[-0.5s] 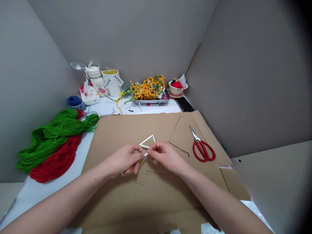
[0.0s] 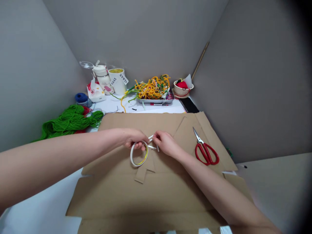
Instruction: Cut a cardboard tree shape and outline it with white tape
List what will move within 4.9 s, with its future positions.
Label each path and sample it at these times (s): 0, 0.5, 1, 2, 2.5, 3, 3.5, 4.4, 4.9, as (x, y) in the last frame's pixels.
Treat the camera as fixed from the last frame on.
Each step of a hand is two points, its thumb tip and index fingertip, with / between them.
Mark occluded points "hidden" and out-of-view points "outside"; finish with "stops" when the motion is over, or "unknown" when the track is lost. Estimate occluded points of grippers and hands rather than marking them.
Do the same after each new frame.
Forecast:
white tape roll: (139, 154) (138, 152) (139, 151) (137, 148) stops

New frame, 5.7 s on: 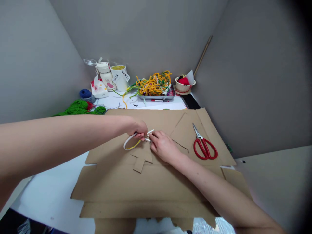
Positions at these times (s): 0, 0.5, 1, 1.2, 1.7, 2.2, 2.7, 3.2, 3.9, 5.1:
white tape roll: (133, 140) (133, 142) (133, 142) (133, 142) (133, 142) (134, 142) (134, 141) (134, 142) (131, 140) (102, 163)
red-handled scissors: (202, 144) (202, 144) (202, 144) (202, 144) (202, 144) (202, 142) (164, 148) (163, 146) (162, 147) (201, 135)
left hand: (146, 138)/(146, 139) (146, 139)/(145, 139) (146, 139)/(145, 139) (146, 139)/(145, 139) (145, 139)/(144, 139) (147, 138)/(145, 138) (146, 138)/(145, 138) (147, 139)/(146, 138) (142, 138)/(142, 137) (116, 145)/(114, 151)
right hand: (152, 142)/(149, 138) (153, 145)/(149, 138) (154, 145)/(148, 138) (153, 144)/(148, 138) (179, 138)/(179, 133) (200, 146)/(204, 147) (169, 153)/(169, 149) (165, 150)/(167, 147) (164, 152)/(166, 148) (147, 149)/(144, 138)

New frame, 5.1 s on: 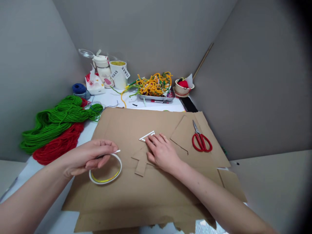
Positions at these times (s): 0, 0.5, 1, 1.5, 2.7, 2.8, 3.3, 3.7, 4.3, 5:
white tape roll: (105, 168) (105, 171) (124, 143) (129, 144) (134, 140) stops
cardboard tree cutout: (144, 153) (145, 151) (139, 143) stops
left hand: (120, 148)/(117, 155) (118, 149)/(116, 156) (142, 136)/(137, 139) (146, 140)/(142, 141) (148, 139)/(146, 136) (147, 139)/(146, 137) (147, 136)/(144, 137) unknown
right hand: (149, 151)/(146, 140) (153, 166)/(147, 157) (149, 141)/(147, 142) (146, 138)/(148, 142) (151, 131)/(150, 133) (151, 132)/(150, 133) (151, 133)/(150, 133) (149, 133)/(150, 133) (151, 139)/(147, 136) (151, 143)/(147, 138)

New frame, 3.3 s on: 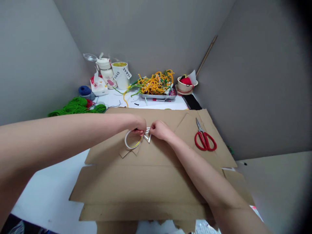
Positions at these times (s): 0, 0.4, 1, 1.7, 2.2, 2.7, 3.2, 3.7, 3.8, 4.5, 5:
red-handled scissors: (203, 136) (203, 136) (203, 136) (203, 136) (203, 136) (203, 136) (202, 136) (203, 135) (202, 135) (161, 145) (159, 144)
right hand: (152, 131)/(151, 132) (150, 131)/(151, 131) (151, 137)/(147, 134) (150, 141)/(147, 136) (152, 142)/(147, 136) (152, 142)/(147, 135) (203, 138)/(209, 139) (202, 141)/(207, 145) (200, 143)/(204, 142) (162, 151)/(165, 145) (160, 150)/(164, 148)

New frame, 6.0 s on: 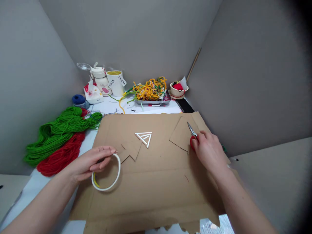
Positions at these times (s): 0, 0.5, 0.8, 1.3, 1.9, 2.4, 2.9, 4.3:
white tape roll: (106, 172) (104, 181) (106, 181) (102, 185) (103, 184) (124, 176) (128, 170) (130, 159)
left hand: (116, 150)/(113, 159) (113, 157)/(114, 164) (115, 158)/(115, 165) (109, 161)/(109, 168) (115, 160)/(115, 168) (140, 158)/(137, 164) (143, 157)/(140, 163) (142, 153)/(141, 151)
right hand: (193, 138)/(195, 135) (146, 150)/(143, 139) (146, 150)/(143, 140) (147, 146)/(145, 140) (150, 144)/(146, 128) (140, 159)/(139, 166) (144, 157)/(144, 160) (146, 138)/(147, 141)

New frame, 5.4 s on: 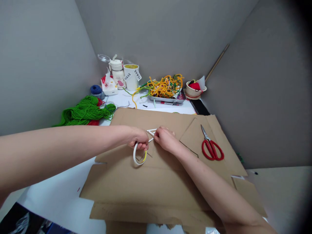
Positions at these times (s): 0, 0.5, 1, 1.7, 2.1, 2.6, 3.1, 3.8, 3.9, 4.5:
white tape roll: (140, 153) (141, 154) (140, 154) (140, 154) (139, 152) (137, 154) (137, 158) stops
left hand: (149, 148)/(149, 148) (148, 148)/(149, 148) (148, 149)/(148, 148) (148, 147)/(149, 149) (150, 147)/(148, 149) (145, 146)/(147, 151) (145, 148)/(147, 153) (144, 148)/(143, 154) stops
right hand: (156, 136)/(156, 138) (157, 136)/(156, 137) (155, 135)/(156, 133) (153, 137)/(156, 133) (152, 138)/(156, 133) (151, 140)/(155, 134) (149, 140)/(156, 134) (148, 143)/(155, 135) stops

